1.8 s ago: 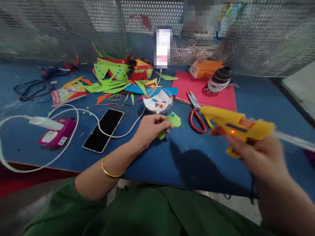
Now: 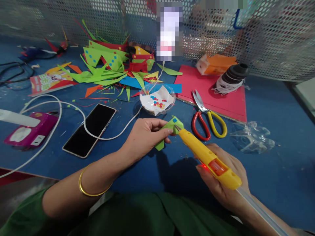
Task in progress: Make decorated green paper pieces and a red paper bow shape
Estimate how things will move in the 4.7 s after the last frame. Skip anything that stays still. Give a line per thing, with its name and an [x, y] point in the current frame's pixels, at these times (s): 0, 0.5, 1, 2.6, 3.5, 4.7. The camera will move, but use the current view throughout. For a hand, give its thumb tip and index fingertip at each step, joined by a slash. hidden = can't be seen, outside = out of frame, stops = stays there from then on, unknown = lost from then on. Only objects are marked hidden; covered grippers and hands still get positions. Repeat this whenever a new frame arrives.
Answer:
yellow hot glue gun: [209, 159] [209, 158] [209, 158] [210, 158] [256, 154] [270, 138]
right hand: [197, 164]/[197, 157] [197, 162]/[197, 158] [198, 162]/[199, 159] [197, 162]/[200, 160] [228, 160]/[217, 148] [211, 97]/[202, 98]

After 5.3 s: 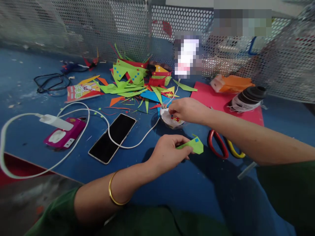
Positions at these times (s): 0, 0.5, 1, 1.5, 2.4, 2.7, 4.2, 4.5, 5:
green paper piece with blue diamonds: [192, 146] [193, 146] [190, 144] [192, 144] [199, 146] [197, 145] [202, 147] stops
tiny blue paper diamond: hidden hidden hidden hidden [205, 149] [204, 149] hidden [205, 151] [214, 148]
left hand: [191, 150]/[196, 151] [192, 150]/[196, 152] [191, 146]/[193, 148] [197, 147]/[197, 143] [203, 154]/[196, 151] [200, 152]/[198, 151] [203, 153]/[201, 156] stops
right hand: [176, 113]/[171, 116] [177, 113]/[172, 115] [188, 109]/[186, 110] [222, 149]/[221, 151] [208, 148]/[206, 150] [212, 151]/[208, 152] [217, 151]/[208, 147] [212, 150]/[209, 151] [216, 148]/[217, 153]

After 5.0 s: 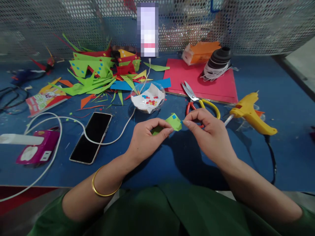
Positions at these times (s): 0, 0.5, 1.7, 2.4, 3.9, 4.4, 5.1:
green paper piece with blue diamonds: [171, 123] [170, 126] [169, 130] [167, 131] [168, 131] [166, 133] [171, 127]
tiny blue paper diamond: [183, 122] [177, 126] [172, 127] [170, 129] [171, 128] [168, 132] [173, 126]
left hand: [173, 130]/[172, 131] [172, 128]/[165, 122] [176, 128]/[170, 128] [175, 129]/[171, 130] [177, 129]/[170, 133] [170, 121]/[166, 127] [172, 122]/[167, 126]
right hand: [185, 121]/[185, 125] [180, 124]/[180, 129] [178, 124]/[179, 123] [175, 129]/[177, 122] [176, 129]/[178, 121] [174, 131]/[176, 124] [178, 126]/[181, 118]

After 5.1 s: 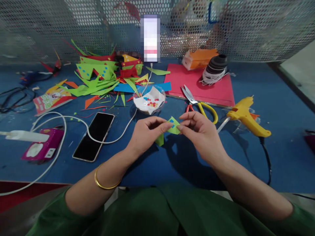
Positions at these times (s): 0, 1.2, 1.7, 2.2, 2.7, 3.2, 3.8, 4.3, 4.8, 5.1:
yellow hot glue gun: [246, 115] [246, 115] [242, 113] [268, 115] [202, 140] [198, 142] stops
green paper piece with blue diamonds: [171, 127] [169, 126] [164, 124] [163, 123] stops
tiny blue paper diamond: [172, 126] [172, 125] [168, 121] [166, 119] stops
left hand: [171, 122]/[167, 126] [173, 128]/[170, 129] [169, 124]/[166, 127] [167, 121]/[165, 124] stops
right hand: [177, 126]/[180, 119] [176, 124]/[181, 118] [244, 121]/[247, 124] [240, 124]/[236, 121] [191, 145]/[189, 143] [189, 145]/[190, 145] [187, 144]/[192, 146] stops

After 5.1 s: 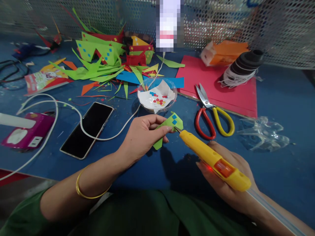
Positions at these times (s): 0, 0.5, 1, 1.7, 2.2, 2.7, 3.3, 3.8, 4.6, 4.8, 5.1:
yellow hot glue gun: [214, 160] [213, 160] [214, 161] [217, 162] [219, 164] [245, 144] [268, 126] [274, 119] stops
tiny blue paper diamond: [174, 122] [174, 122] [174, 122] [174, 122] [173, 121] [174, 121] [175, 125] [175, 126] stops
left hand: [176, 126]/[172, 128] [176, 126]/[172, 127] [175, 125]/[172, 127] [175, 126]/[172, 128] [174, 126]/[171, 126] [175, 126]/[172, 126] [174, 127]/[172, 129] [173, 129]/[173, 133] [170, 132]/[173, 136] stops

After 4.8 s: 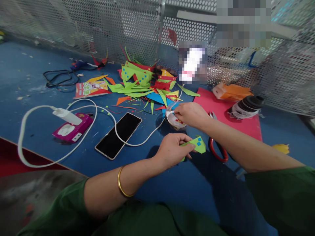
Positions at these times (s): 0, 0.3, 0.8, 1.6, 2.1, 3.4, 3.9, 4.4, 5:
green paper piece with blue diamonds: [195, 145] [195, 145] [195, 145] [193, 141] [198, 145] [202, 144] [203, 144] [203, 143] [202, 146]
tiny blue paper diamond: [199, 144] [199, 144] [199, 144] [197, 139] [202, 143] [206, 144] [208, 143] [207, 142] [206, 145]
tiny blue paper diamond: hidden hidden hidden hidden [213, 147] [206, 152] [205, 152] [207, 152] [208, 150]
left hand: [194, 146]/[197, 150] [194, 146]/[197, 150] [194, 146]/[197, 150] [193, 142]/[196, 144] [201, 145]/[199, 145] [208, 156]/[203, 153] [208, 154]/[203, 154] [206, 154]/[203, 154] [208, 154]/[200, 152]
right hand: [178, 113]/[178, 118] [180, 110]/[178, 114] [177, 111]/[176, 115] [193, 102]/[192, 106] [214, 148]/[212, 149] [210, 152]/[209, 153] [210, 152]/[208, 152] [213, 151]/[213, 154] [211, 148]/[210, 152]

